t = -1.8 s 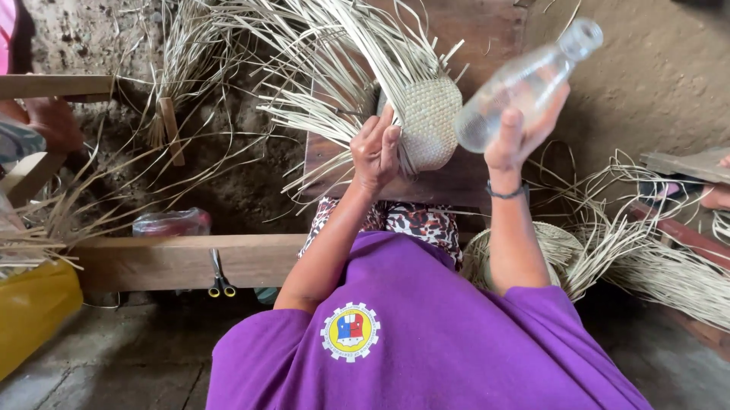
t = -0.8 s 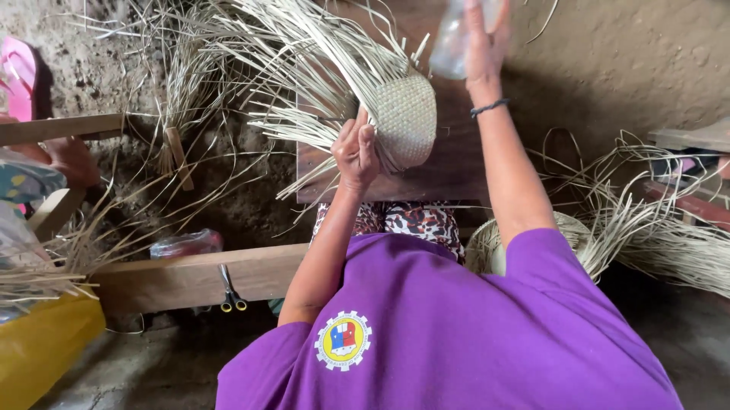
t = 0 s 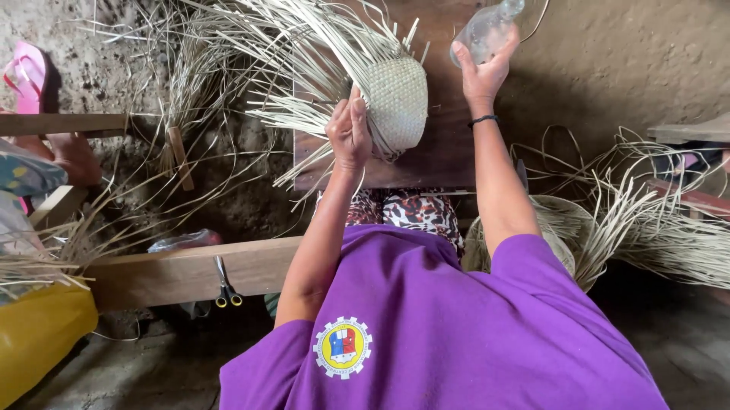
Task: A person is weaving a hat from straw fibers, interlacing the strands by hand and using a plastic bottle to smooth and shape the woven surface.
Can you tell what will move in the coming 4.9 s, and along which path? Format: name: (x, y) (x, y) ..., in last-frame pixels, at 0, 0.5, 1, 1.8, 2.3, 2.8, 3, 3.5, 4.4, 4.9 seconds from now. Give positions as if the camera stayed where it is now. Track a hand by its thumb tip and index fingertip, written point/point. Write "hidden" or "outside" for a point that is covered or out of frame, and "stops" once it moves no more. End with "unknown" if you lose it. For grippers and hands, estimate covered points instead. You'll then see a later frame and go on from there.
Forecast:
clear bottle: (486, 32) (480, 47) stops
partly woven straw hat crown with loose strands: (381, 91) (382, 98) (382, 99) (379, 105) (376, 107) (379, 111) (380, 111) (377, 110) (384, 110) (347, 119)
left hand: (357, 102)/(365, 92) (358, 106)/(363, 93) (357, 108)/(360, 89) (359, 141)/(366, 110) (363, 131)/(360, 99) (380, 110)/(375, 92) (373, 111)/(382, 95) (385, 171)/(404, 161) (388, 113)/(369, 78) (339, 174)/(306, 138)
right hand: (457, 40)/(513, 20) (465, 76)/(496, 60) (436, 89)/(422, 81) (418, 113)/(424, 92) (380, 91)/(379, 90) (385, 92)/(385, 90) (378, 90)/(378, 89) (378, 93)/(379, 87) (397, 155)/(367, 168) (417, 152)/(333, 175)

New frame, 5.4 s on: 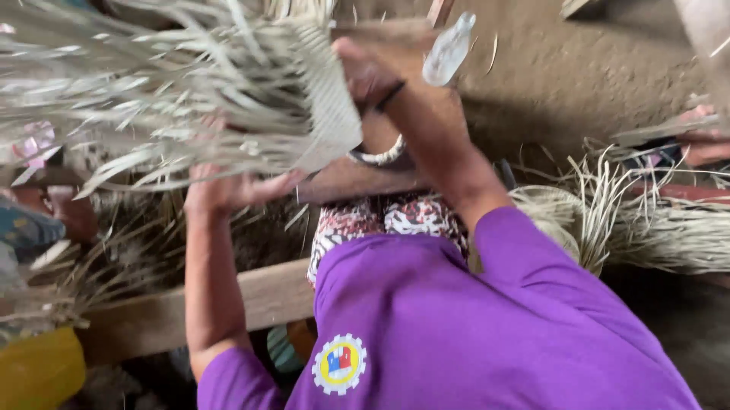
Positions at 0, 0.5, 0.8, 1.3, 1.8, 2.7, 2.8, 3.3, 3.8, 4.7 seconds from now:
partly woven straw hat crown with loose strands: (297, 97) (361, 105) (370, 108) (369, 102) (369, 118) (371, 120) (369, 120) (370, 125) (368, 122) (361, 123)
left hand: (303, 180)/(271, 130) (369, 148)/(343, 107) (374, 146)/(348, 100) (377, 140)/(342, 125) (378, 145)/(347, 128) (377, 146)/(345, 115) (378, 143)/(342, 108) (373, 142)/(345, 124) (379, 144)/(345, 120) (356, 137)/(349, 145)
right hand: (319, 59)/(307, 68) (369, 62)/(394, 76) (378, 69)/(399, 83) (405, 95)/(390, 85) (396, 98)/(389, 91) (397, 104)/(399, 86) (399, 105)/(403, 82) (401, 113)/(401, 87) (393, 108)/(389, 86) (375, 125)/(384, 91)

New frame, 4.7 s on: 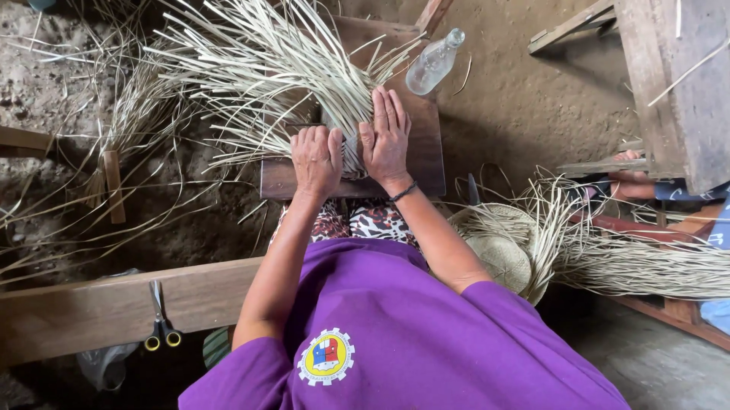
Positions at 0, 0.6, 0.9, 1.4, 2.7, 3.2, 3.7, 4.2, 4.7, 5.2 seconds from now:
left hand: (340, 134)/(330, 141) (330, 128)/(330, 148) (330, 122)/(330, 146) (250, 142)/(257, 163) (330, 167)/(306, 128) (347, 144)/(321, 119) (348, 148)/(323, 126) (348, 154)/(328, 147) (338, 147)/(329, 153) (344, 146)/(324, 154)
right hand: (361, 124)/(374, 90) (363, 122)/(375, 92) (364, 121)/(376, 92) (362, 124)/(373, 93) (357, 123)/(371, 92) (358, 121)/(375, 91) (371, 121)/(374, 113) (369, 124)/(373, 113) (373, 127)/(385, 103) (344, 139)/(372, 103)

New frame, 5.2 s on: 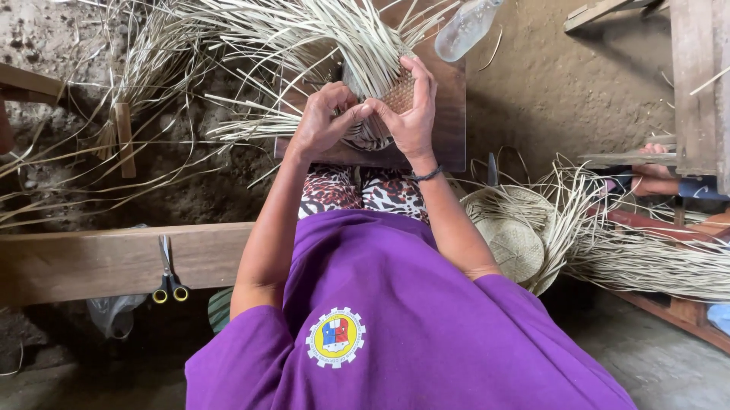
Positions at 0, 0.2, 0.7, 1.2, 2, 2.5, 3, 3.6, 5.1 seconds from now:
left hand: (369, 106)/(346, 114) (367, 105)/(352, 108) (357, 102)/(343, 110) (367, 102)/(361, 67) (363, 103)/(340, 59) (367, 101)/(345, 57) (366, 99)/(350, 62) (367, 95)/(354, 72) (384, 92)/(364, 38)
right hand: (369, 99)/(403, 60) (375, 96)/(400, 60) (372, 95)/(399, 60) (385, 93)/(388, 69) (359, 99)/(359, 80) (364, 92)/(369, 81) (379, 114)/(382, 95) (372, 90)/(374, 83) (397, 67)/(400, 59)

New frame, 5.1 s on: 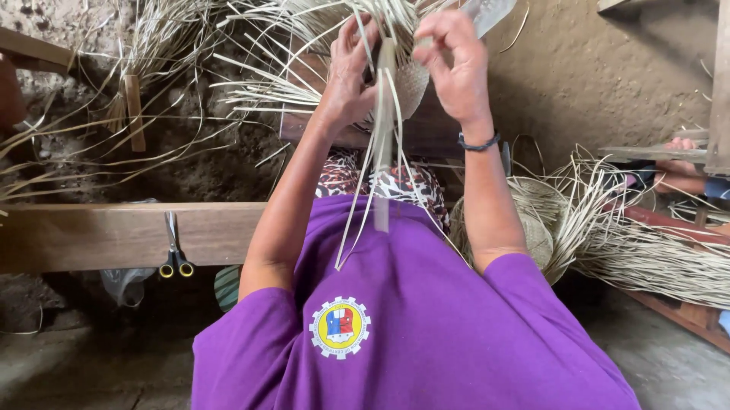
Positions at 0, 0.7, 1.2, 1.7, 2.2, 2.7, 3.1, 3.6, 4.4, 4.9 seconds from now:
partly woven straw hat crown with loose strands: (390, 63) (387, 63) (389, 63) (392, 62) (393, 59) (398, 57) (398, 55) (401, 53) (396, 57) (394, 57)
left hand: (398, 75)/(380, 14) (394, 75)/(371, 16) (391, 78)/(376, 21) (394, 68)/(374, 14) (399, 69)/(402, 33) (399, 68)/(399, 50) (398, 60)/(399, 38) (385, 35)/(391, 25) (410, 58)/(404, 52) (392, 44)/(387, 41)
right hand: (412, 48)/(416, 40) (394, 68)/(394, 62) (398, 60)/(399, 57) (410, 62)/(408, 62) (411, 60)/(410, 47) (404, 58)/(406, 51) (404, 61)/(406, 55) (420, 81)/(409, 69) (420, 76)/(415, 71) (415, 114)/(407, 122)

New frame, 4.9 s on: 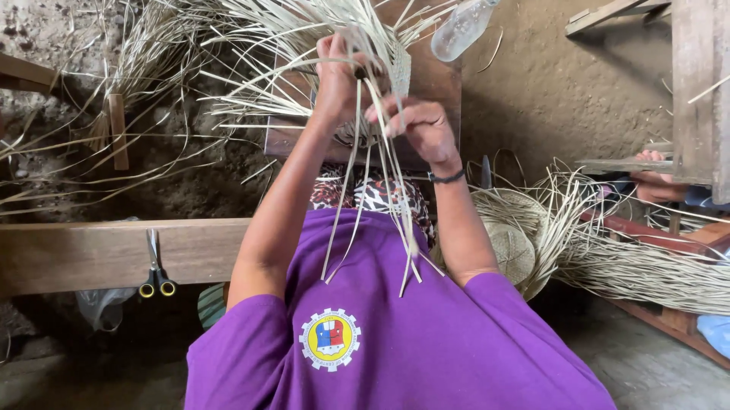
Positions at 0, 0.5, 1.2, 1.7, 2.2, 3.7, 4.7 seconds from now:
partly woven straw hat crown with loose strands: (372, 75) (364, 83) (357, 87) (362, 86) (365, 87) (347, 88) (351, 83)
left hand: (370, 64)/(366, 61) (335, 37)/(319, 69) (360, 86)/(337, 100) (349, 99)/(340, 104) (348, 95)/(334, 106) (339, 94)/(337, 82) (347, 93)/(336, 93)
right hand: (393, 128)/(385, 136) (400, 86)/(394, 87) (370, 78)/(372, 86) (300, 152)/(296, 153) (396, 110)/(369, 145) (358, 49)/(364, 35) (337, 62)/(351, 51)

